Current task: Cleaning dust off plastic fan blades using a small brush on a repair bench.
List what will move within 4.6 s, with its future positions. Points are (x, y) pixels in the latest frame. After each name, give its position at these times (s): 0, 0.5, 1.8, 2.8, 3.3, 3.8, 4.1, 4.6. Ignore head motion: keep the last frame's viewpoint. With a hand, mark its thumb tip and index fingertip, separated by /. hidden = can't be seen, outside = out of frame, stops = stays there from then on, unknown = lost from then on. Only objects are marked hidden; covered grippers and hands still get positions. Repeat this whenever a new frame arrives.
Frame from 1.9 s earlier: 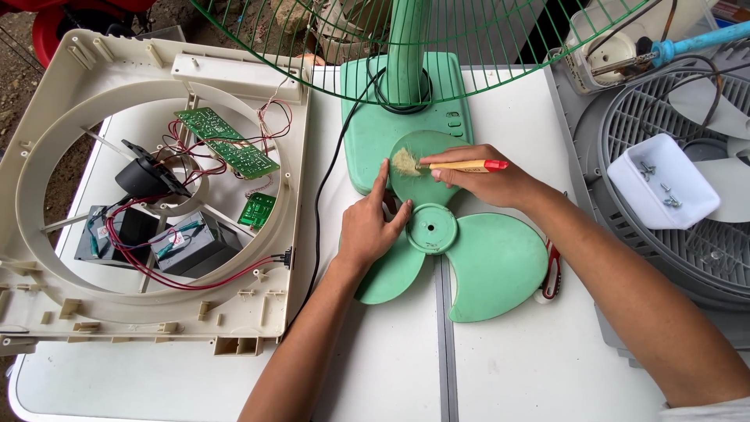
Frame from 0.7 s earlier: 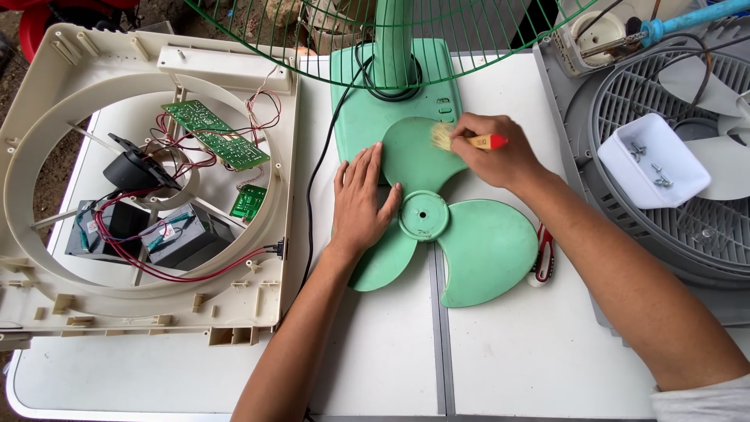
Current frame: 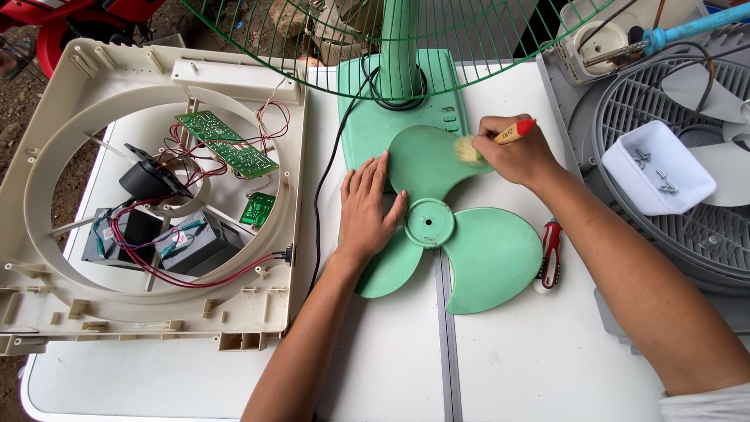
small paintbrush with red-tipped wooden handle: (496, 138) (492, 142) (470, 141) (451, 156) (446, 154) (452, 164) (449, 154) (445, 164)
left hand: (405, 193)/(386, 152) (405, 193)/(386, 152) (406, 194)/(387, 153) (403, 193)/(386, 153) (408, 203)/(387, 155) (400, 208)/(388, 155) stops
right hand: (484, 144)/(488, 155) (484, 144)/(490, 157) (471, 140)/(461, 141) (449, 158)/(431, 155) (445, 157)/(428, 148) (448, 164)/(430, 166) (448, 157)/(429, 149) (442, 165)/(424, 161)

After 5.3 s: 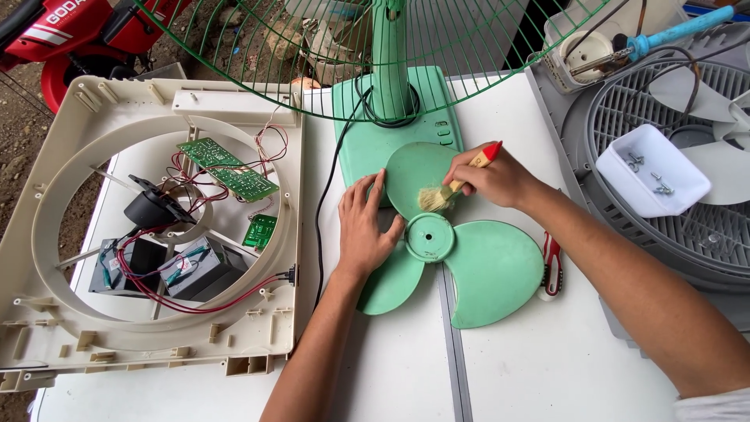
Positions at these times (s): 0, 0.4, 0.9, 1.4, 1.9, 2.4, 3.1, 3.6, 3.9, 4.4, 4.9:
green three-blade fan propeller: (429, 237) (429, 237) (428, 238) (428, 237) (429, 238) (429, 237) (428, 237) (427, 237) (430, 240) (430, 239) (444, 263)
small paintbrush with red-tipped wooden handle: (461, 178) (475, 164) (465, 155) (449, 166) (493, 140) (515, 140) (448, 170) (456, 150) (451, 168) (455, 152) (461, 145)
left hand: (399, 221)/(384, 170) (398, 219)/(383, 171) (397, 219)/(383, 171) (397, 219)/(384, 171) (396, 219)/(383, 170) (397, 217)/(384, 170) (393, 218)/(383, 171) (392, 219)/(383, 171) (394, 217)/(388, 179) (395, 217)/(387, 180) (385, 218)/(407, 198)
right hand: (455, 175)/(445, 185) (471, 158)/(463, 168) (460, 154)/(450, 156) (443, 166)/(433, 166) (488, 135)/(479, 142) (507, 135)/(498, 146) (443, 170)/(433, 172) (452, 152)/(440, 147) (445, 166)/(435, 173) (439, 157)/(430, 148) (448, 176)/(449, 150)

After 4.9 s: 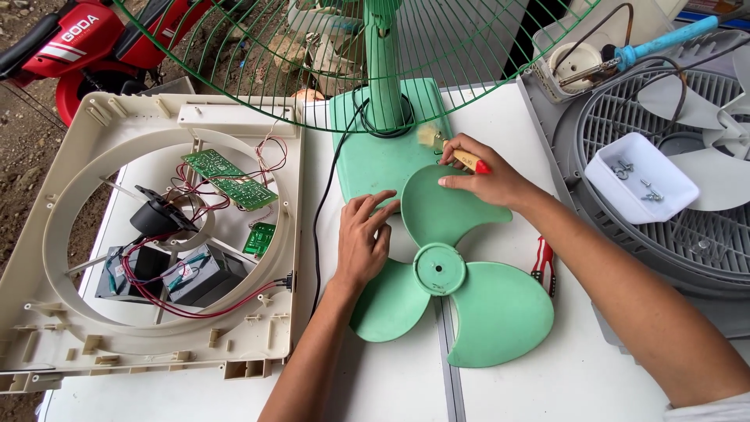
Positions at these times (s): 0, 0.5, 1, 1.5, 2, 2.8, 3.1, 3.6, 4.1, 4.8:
green three-blade fan propeller: (439, 268) (412, 205) (413, 234) (419, 245) stops
small paintbrush with red-tipped wooden handle: (455, 152) (497, 133) (466, 154) (477, 154) (468, 167) (470, 163) (475, 163) (465, 165) (452, 168) (495, 144)
left hand: (381, 224)/(402, 205) (410, 226)/(401, 201) (421, 251)/(420, 205) (441, 265)/(431, 223) (443, 263)/(427, 219) stops
right hand: (443, 183)/(443, 158) (484, 146)/(486, 137) (464, 168)/(462, 165) (475, 155)/(466, 156) (464, 162)/(467, 171) (466, 163)/(468, 169) (472, 159)/(476, 168) (460, 166)/(462, 171) (450, 169)/(448, 173) (489, 136)/(487, 143)

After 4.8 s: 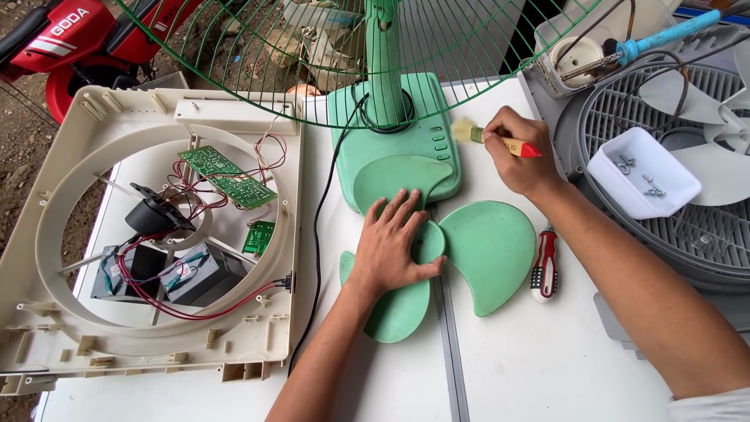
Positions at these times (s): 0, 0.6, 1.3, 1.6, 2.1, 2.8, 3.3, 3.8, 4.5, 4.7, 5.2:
small paintbrush with red-tipped wooden handle: (496, 141) (464, 159) (476, 164) (470, 163) (462, 162) (460, 160) (444, 166) (454, 164) (448, 164) (471, 160) (461, 152)
left hand: (444, 260)/(426, 219) (444, 260)/(425, 219) (445, 260)/(426, 220) (445, 260)/(426, 219) (445, 258)/(426, 220) (446, 258)/(426, 222) (449, 269)/(432, 231) stops
right hand: (490, 133)/(488, 140) (463, 170)/(451, 160) (477, 176)/(466, 177) (466, 169)/(462, 176) (458, 166)/(449, 170) (457, 167)/(445, 170) (439, 171)/(426, 172) (450, 172)/(441, 177) (445, 169)/(435, 176) (466, 169)/(458, 177) (458, 159)/(457, 153)

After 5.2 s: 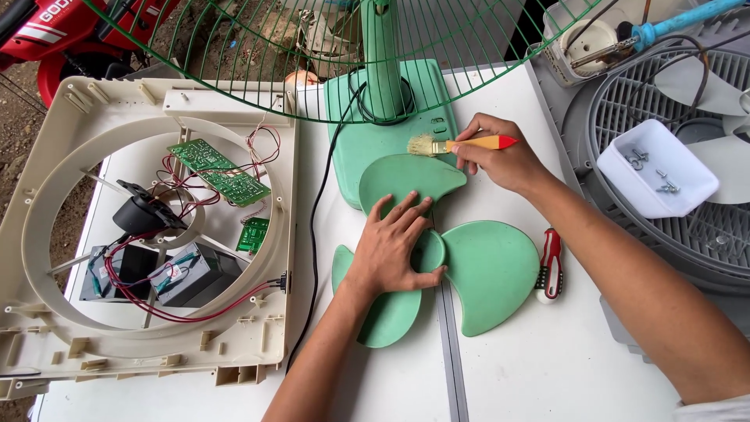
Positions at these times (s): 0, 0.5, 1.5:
small paintbrush with red-tipped wooden handle: (462, 145) (474, 146) (432, 172)
right hand: (458, 153)/(457, 146) (466, 145)/(465, 148) (425, 175)/(421, 173)

